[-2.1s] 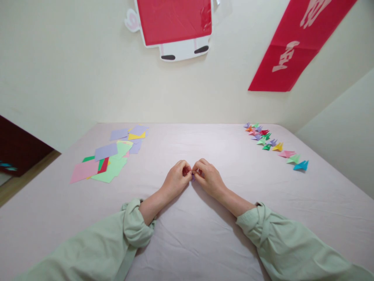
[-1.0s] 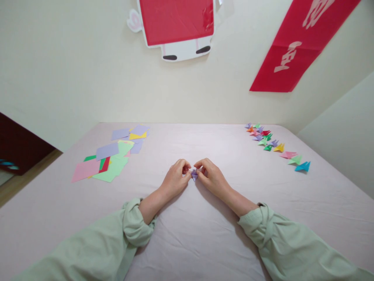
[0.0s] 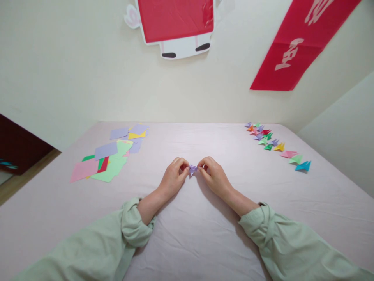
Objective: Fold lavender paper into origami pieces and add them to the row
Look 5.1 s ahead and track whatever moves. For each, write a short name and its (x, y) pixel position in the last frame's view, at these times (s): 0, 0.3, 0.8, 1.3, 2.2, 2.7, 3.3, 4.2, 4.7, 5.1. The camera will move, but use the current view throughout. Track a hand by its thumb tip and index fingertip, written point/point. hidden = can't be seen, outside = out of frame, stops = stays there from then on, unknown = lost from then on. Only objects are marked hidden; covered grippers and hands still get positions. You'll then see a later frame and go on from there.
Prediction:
lavender origami crane: (193, 169) (193, 170) (192, 170) (194, 170) (193, 170) (193, 170) (193, 170) (243, 151) (278, 153) (276, 152)
right hand: (201, 168)/(199, 170) (201, 168)/(199, 170) (199, 168)/(197, 170) (200, 169)/(197, 171) (199, 169)/(197, 170) (201, 169)/(199, 171) (201, 169)/(197, 169) (249, 153)/(250, 155) (286, 153)/(286, 155) (283, 152)/(282, 154)

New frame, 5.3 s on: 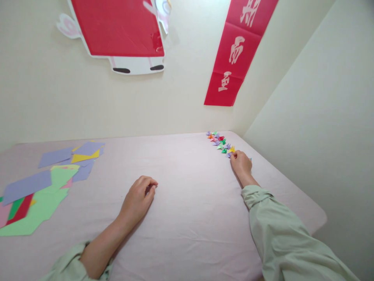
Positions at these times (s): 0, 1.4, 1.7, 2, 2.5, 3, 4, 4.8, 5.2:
lavender paper square: (89, 148) (89, 148) (89, 148) (91, 148) (90, 145) (143, 164) (154, 184) (154, 183) (155, 181)
left hand: (153, 187)/(157, 187) (130, 180)/(135, 176) (102, 161)/(101, 155) (91, 156)/(87, 153) (81, 153)/(85, 156) (130, 167)/(128, 170) (144, 181)/(142, 183) (145, 182)/(144, 184) (145, 183)/(145, 184)

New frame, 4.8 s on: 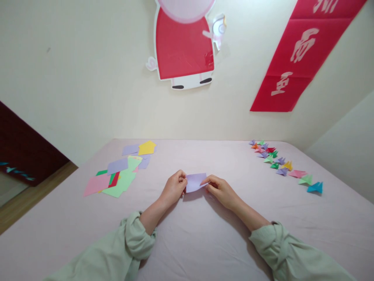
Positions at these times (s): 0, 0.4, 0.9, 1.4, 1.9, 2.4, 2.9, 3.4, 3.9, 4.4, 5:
lavender paper square: (196, 183) (197, 181) (200, 182) (200, 184) (200, 186) (199, 188) (199, 188) (199, 171) stops
left hand: (189, 180)/(187, 181) (188, 181)/(188, 182) (194, 180)/(193, 177) (194, 185)/(193, 188) (192, 186)/(194, 184) (191, 187)/(196, 186) (191, 186)/(196, 186) (191, 170)/(195, 169) stops
right hand: (208, 186)/(201, 186) (206, 182)/(208, 189) (208, 182)/(211, 187) (209, 185)/(211, 189) (210, 187)/(212, 190) (209, 188)/(210, 189) (210, 187)/(208, 185) (207, 171)/(205, 166) (207, 172)/(205, 168) stops

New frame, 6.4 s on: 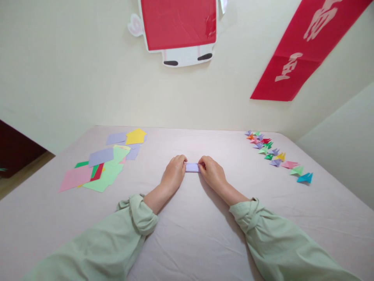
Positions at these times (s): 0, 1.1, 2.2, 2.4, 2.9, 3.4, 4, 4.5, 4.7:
left hand: (184, 165)/(188, 164) (200, 185)/(199, 169) (195, 187)/(194, 172) (195, 186)/(193, 173) (196, 186)/(194, 173) (193, 183)/(194, 177) (188, 183)/(188, 178) (189, 183)/(191, 175) (189, 183)/(192, 174)
right hand: (201, 165)/(199, 166) (202, 165)/(200, 167) (198, 169)/(201, 166) (202, 169)/(201, 166) (205, 169)/(201, 167) (203, 169)/(201, 167) (204, 169)/(201, 167) (199, 171)/(194, 173) (199, 175)/(193, 176)

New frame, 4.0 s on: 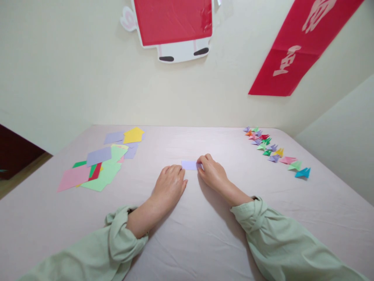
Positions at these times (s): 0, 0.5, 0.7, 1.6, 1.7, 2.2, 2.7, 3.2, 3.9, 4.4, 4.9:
lavender paper square: (190, 165) (188, 164) (189, 165) (190, 164) (190, 164) (190, 168) (182, 163) (184, 165) (188, 167) stops
left hand: (186, 180)/(185, 176) (186, 181)/(188, 173) (186, 181)/(189, 172) (184, 176)/(182, 164) (183, 175)/(183, 161) (184, 175)/(185, 161) (183, 160)/(183, 164) (185, 163)/(187, 171) (188, 171)/(189, 177) (189, 169)/(189, 178) (189, 168)/(190, 177)
right hand: (201, 166)/(199, 164) (197, 169)/(191, 171) (196, 172)/(191, 173) (205, 167)/(203, 170) (205, 164)/(201, 161) (200, 168)/(195, 164) (195, 164)/(190, 160) (190, 172)/(181, 172) (190, 167)/(193, 170) (190, 167)/(193, 171) (190, 166)/(195, 165)

